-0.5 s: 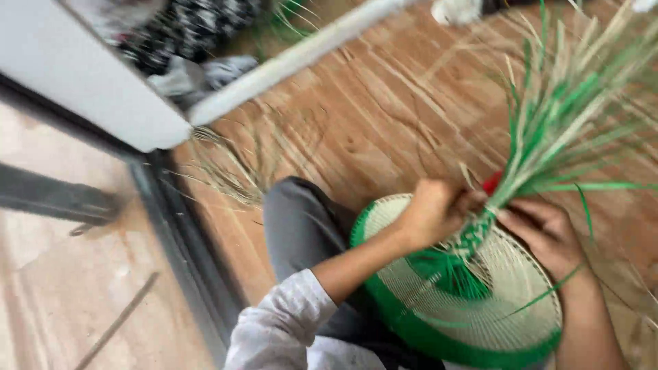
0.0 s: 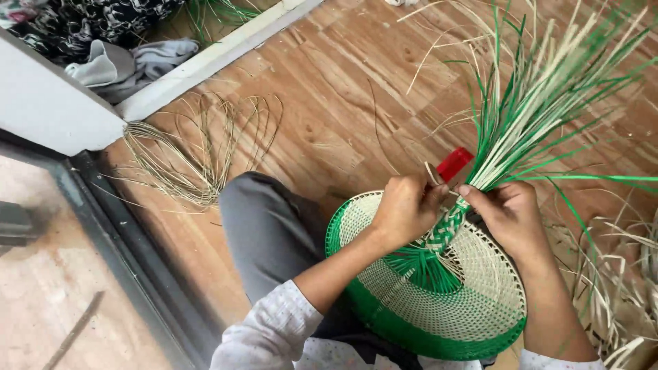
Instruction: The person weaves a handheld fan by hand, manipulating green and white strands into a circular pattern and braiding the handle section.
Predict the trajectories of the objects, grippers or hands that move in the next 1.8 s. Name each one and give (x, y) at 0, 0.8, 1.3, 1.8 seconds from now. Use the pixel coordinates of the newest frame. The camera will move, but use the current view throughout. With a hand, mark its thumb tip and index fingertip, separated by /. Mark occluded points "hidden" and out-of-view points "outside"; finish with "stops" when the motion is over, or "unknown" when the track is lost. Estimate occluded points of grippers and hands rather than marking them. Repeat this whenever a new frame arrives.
green and white woven fan: (432, 262) (446, 233) (454, 233) (428, 237)
left hand: (445, 188)/(433, 193) (461, 180)/(458, 177) (482, 161)/(470, 175) (487, 166)/(479, 175)
right hand: (462, 190)/(461, 193) (472, 165)/(496, 180) (479, 163)/(471, 150) (491, 166)/(480, 161)

